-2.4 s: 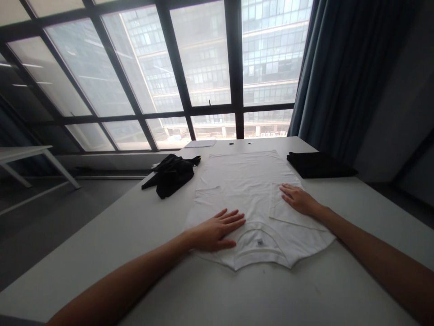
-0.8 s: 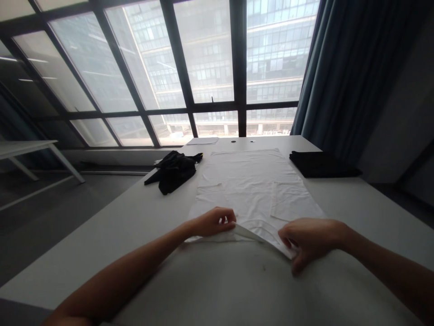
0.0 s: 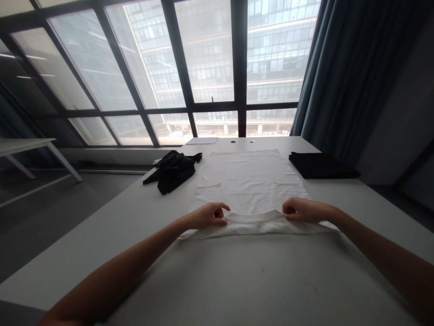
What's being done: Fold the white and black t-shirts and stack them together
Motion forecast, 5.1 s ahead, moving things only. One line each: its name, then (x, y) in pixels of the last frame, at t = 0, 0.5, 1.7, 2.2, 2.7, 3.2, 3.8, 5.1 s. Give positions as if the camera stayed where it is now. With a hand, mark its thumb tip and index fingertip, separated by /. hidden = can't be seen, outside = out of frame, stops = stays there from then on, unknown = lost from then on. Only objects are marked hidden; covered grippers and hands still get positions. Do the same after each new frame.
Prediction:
white t-shirt: (250, 187) (250, 187) (251, 180) (251, 180) (249, 176) (249, 175) (249, 175) (248, 172)
left hand: (228, 224)/(230, 214) (216, 215)/(213, 217) (204, 193)/(198, 196) (205, 187)/(203, 186) (209, 170)/(204, 169) (210, 169)/(206, 168) (213, 168)/(209, 166) (212, 197)/(218, 188)
right hand: (288, 219)/(291, 220) (291, 209)/(291, 211) (296, 188)/(309, 192) (298, 186)/(301, 186) (289, 165)/(293, 164) (285, 166)/(288, 165) (284, 170)/(286, 167) (283, 194)/(276, 185)

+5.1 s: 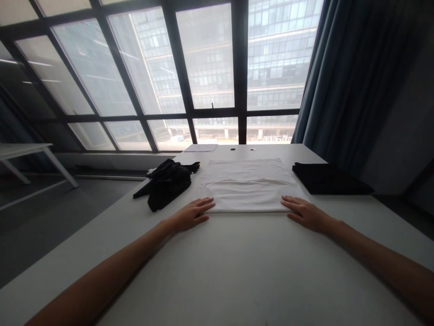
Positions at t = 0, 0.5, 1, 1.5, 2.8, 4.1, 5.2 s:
white t-shirt: (249, 187) (247, 190) (250, 211) stops
left hand: (208, 217)/(215, 205) (192, 215)/(205, 211) (180, 255)/(194, 246) (254, 215)/(257, 202) (211, 215)/(211, 203) (230, 235)/(234, 217) (224, 222)/(226, 211)
right hand: (288, 213)/(280, 202) (308, 214)/(296, 213) (322, 254)/(318, 255) (256, 209)/(255, 198) (279, 209)/(279, 199) (276, 210)/(279, 202) (271, 212)/(269, 204)

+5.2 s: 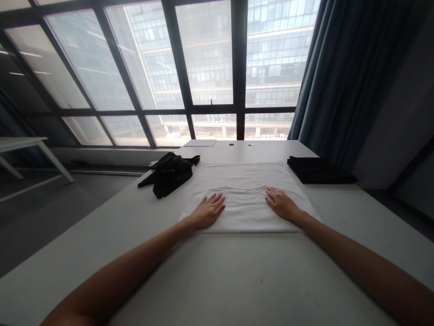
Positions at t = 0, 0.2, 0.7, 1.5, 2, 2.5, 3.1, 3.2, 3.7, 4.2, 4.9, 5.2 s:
left hand: (224, 206)/(225, 198) (214, 200)/(213, 193) (227, 209)/(228, 198) (209, 191)/(211, 184) (233, 218)/(239, 203) (240, 236)/(250, 217) (266, 218)/(269, 204) (272, 220)/(274, 205) (271, 226)/(274, 210) (271, 226)/(274, 210) unknown
right hand: (266, 198)/(264, 191) (266, 198)/(264, 191) (267, 199)/(264, 191) (267, 199)/(265, 192) (266, 199)/(261, 191) (253, 216)/(250, 201) (284, 200)/(283, 191) (279, 202)/(277, 192) (291, 196)/(291, 187) (287, 198)/(287, 191) (273, 209)/(268, 197) (284, 200)/(287, 192)

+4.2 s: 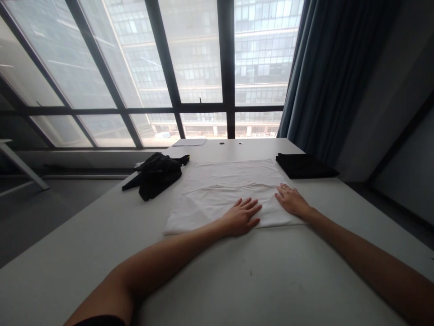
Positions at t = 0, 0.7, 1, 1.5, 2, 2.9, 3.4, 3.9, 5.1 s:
right hand: (276, 194)/(276, 187) (263, 205)/(258, 194) (273, 196)/(276, 188) (274, 196)/(276, 190) (274, 197)/(275, 191) (268, 200)/(266, 192) (268, 200)/(267, 192) (260, 216)/(252, 203) (260, 226)/(249, 224)

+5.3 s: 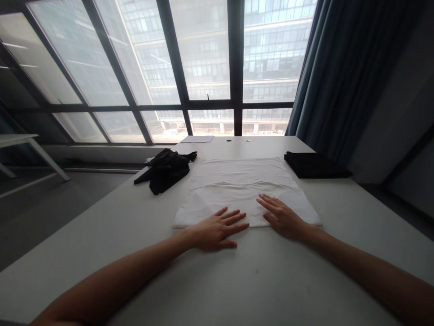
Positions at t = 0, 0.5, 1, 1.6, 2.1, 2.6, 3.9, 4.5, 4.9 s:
right hand: (264, 216)/(256, 202) (264, 213)/(258, 203) (278, 199)/(281, 192) (277, 201)/(275, 192) (275, 201)/(273, 192) unknown

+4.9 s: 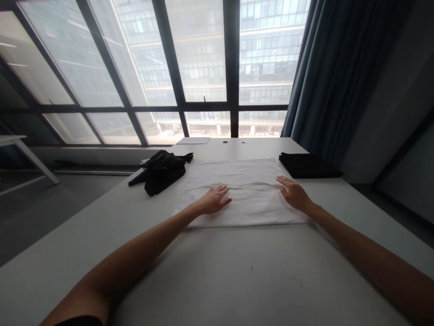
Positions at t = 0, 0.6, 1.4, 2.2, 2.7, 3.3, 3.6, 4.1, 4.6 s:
left hand: (231, 200)/(231, 189) (271, 202)/(268, 191) (262, 194)/(260, 184) (264, 196)/(263, 186) stops
right hand: (280, 188)/(273, 180) (274, 197)/(268, 189) (266, 192)/(263, 184) (263, 195)/(258, 187) (263, 195)/(259, 186) (264, 194)/(259, 186) (265, 193)/(262, 187) stops

